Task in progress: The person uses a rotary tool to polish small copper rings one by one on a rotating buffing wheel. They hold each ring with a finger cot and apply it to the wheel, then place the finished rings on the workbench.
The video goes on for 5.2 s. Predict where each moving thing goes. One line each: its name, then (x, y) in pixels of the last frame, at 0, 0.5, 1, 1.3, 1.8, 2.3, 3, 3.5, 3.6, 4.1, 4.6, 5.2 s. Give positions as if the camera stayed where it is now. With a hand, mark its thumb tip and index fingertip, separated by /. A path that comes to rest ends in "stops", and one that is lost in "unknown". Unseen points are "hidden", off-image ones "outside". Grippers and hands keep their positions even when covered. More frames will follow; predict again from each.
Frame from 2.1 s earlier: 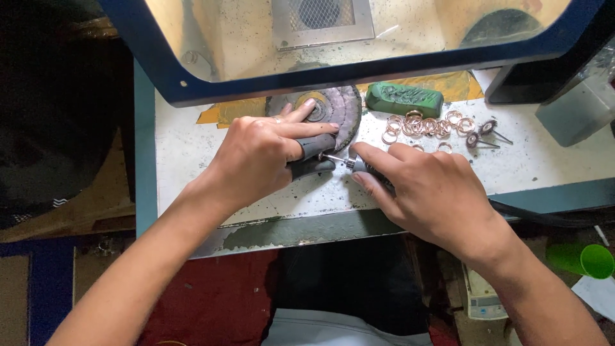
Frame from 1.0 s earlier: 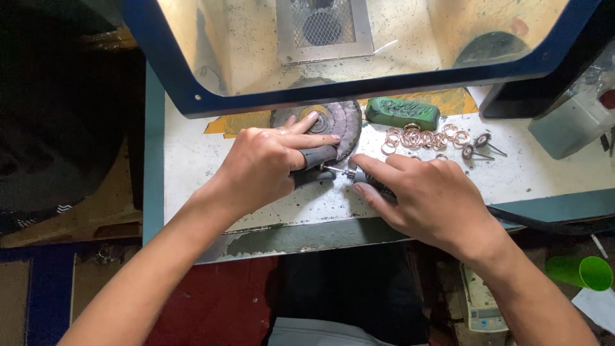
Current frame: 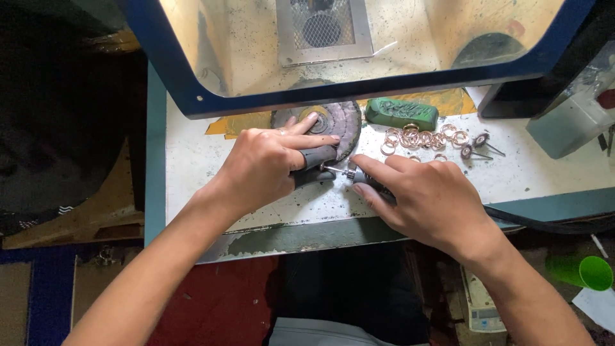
handheld rotary tool: (370, 180) (370, 179) (368, 179) (380, 184) (472, 169) (420, 162) (345, 149) (335, 153) (336, 156) (443, 153) (449, 141) (422, 160)
small copper ring: (322, 167) (322, 166) (321, 167) (322, 165) (283, 174) (243, 183) hidden hidden hidden hidden hidden hidden
small copper ring: (414, 160) (414, 160) (414, 160) (414, 160) (414, 160) hidden hidden hidden hidden (324, 161) stops
left hand: (285, 160)/(294, 182) (284, 160)/(297, 182) (284, 159)/(290, 183) (278, 160)/(292, 183) (313, 188)/(287, 194) (219, 192)/(213, 217) (300, 196)/(296, 170) (289, 173)/(298, 180) (289, 174)/(299, 180) (286, 170)/(287, 191) (279, 168)/(288, 188) (279, 165)/(283, 184)
right hand: (359, 190)/(356, 156) (357, 188)/(360, 157) (357, 191)/(361, 159) (371, 196)/(372, 160) (452, 177)/(463, 145) (414, 171)/(418, 139) (332, 158)/(338, 135) (324, 164)/(331, 126) (326, 169)/(333, 129) (432, 154)/(442, 128) (437, 145)/(451, 114) (410, 166)/(411, 128)

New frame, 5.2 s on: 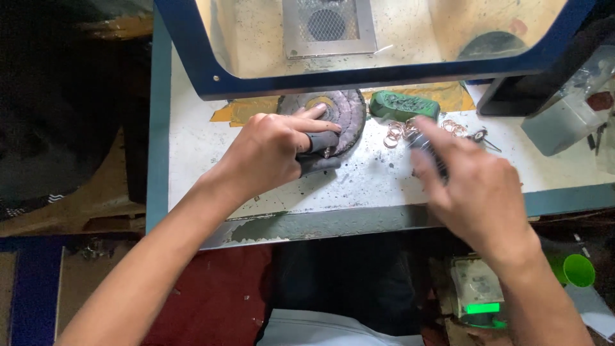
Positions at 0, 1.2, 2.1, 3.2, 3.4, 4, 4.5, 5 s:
handheld rotary tool: (425, 149) (371, 168) stops
right hand: (413, 155)/(415, 119) (359, 179)/(376, 156) (366, 179)/(370, 150) (363, 176)/(371, 150) (364, 177)/(369, 150) stops

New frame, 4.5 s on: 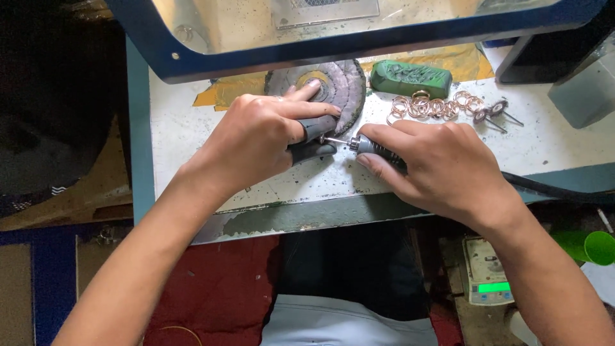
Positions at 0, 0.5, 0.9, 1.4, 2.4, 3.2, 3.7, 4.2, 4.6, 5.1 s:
handheld rotary tool: (375, 149) (373, 151) (374, 149) (375, 149) (374, 150) (446, 148) (433, 130) (395, 117) (380, 117) (341, 113)
small copper ring: (322, 139) (322, 140) (322, 139) (322, 139) (322, 139) (277, 149) (247, 155) (232, 163) (232, 163) hidden
small copper ring: (393, 119) (393, 119) (393, 119) (393, 119) (393, 119) (393, 119) (393, 119) (369, 125) (349, 130) (321, 136)
left hand: (281, 134)/(285, 157) (279, 135)/(281, 155) (278, 136)/(282, 158) (276, 136)/(280, 157) (277, 136)/(280, 157) (295, 132)/(278, 171) (237, 166)/(219, 181) (172, 187)/(175, 205) (226, 199)/(185, 203) (284, 171)/(288, 175)
right hand: (365, 159)/(367, 131) (365, 163)/(365, 130) (364, 162)/(369, 132) (365, 159)/(367, 131) (364, 162)/(367, 131) (430, 161)/(443, 116) (419, 146)/(427, 99) (384, 127)/(395, 95) (376, 129)/(384, 101) (333, 134)/(334, 96)

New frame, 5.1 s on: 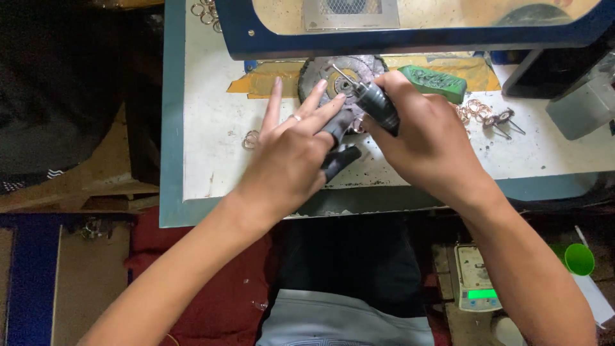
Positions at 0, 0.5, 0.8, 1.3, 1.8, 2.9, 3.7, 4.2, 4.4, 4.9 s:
handheld rotary tool: (378, 106) (372, 103) (401, 109) (483, 120) (483, 117) (398, 149) stops
left hand: (316, 158)/(321, 161) (322, 140)/(335, 146) (328, 141)/(330, 155) (321, 135)/(322, 162) (317, 136)/(321, 159) (309, 125)/(320, 149) stops
right hand: (368, 125)/(373, 90) (362, 124)/(373, 81) (377, 128)/(402, 93) (470, 123)/(487, 99) (473, 120)/(493, 91) (387, 160)/(399, 130) (386, 157)/(402, 134) stops

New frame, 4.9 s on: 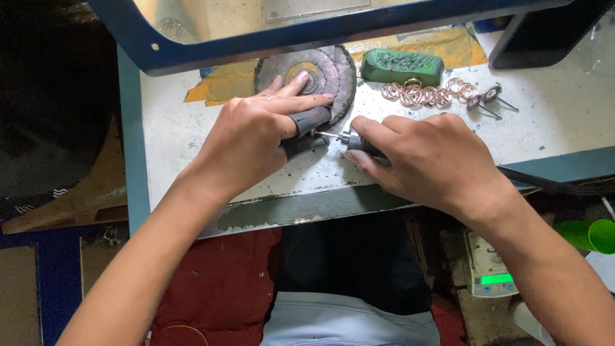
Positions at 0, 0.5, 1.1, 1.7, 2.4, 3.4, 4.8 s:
right hand: (354, 157)/(369, 129) (355, 152)/(366, 122) (354, 152)/(361, 121) (353, 154)/(359, 120) (354, 151)/(358, 117) (354, 154)/(360, 120) (354, 153)/(363, 120)

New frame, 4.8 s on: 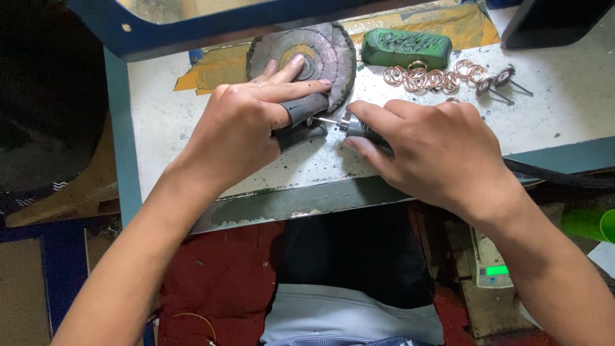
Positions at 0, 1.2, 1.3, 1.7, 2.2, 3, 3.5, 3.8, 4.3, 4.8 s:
handheld rotary tool: (364, 131) (363, 132) (363, 131) (364, 133) (415, 132) (409, 132) stops
small copper ring: (309, 121) (309, 120) (310, 118) (311, 118) (312, 118) (266, 127) (230, 134) (236, 128) (236, 128) hidden
left hand: (257, 123)/(278, 144) (267, 120)/(302, 130) (265, 120)/(295, 135) (264, 120)/(279, 139) (256, 124)/(281, 141) (247, 156)/(230, 171) (177, 177)/(149, 135) (181, 181)/(149, 161) (243, 175)/(229, 152) (228, 175)/(205, 149)
right hand: (353, 145)/(363, 109) (353, 147)/(357, 106) (353, 145)/(359, 105) (354, 148)/(357, 108) (400, 142)/(403, 98) (396, 144)/(399, 96) stops

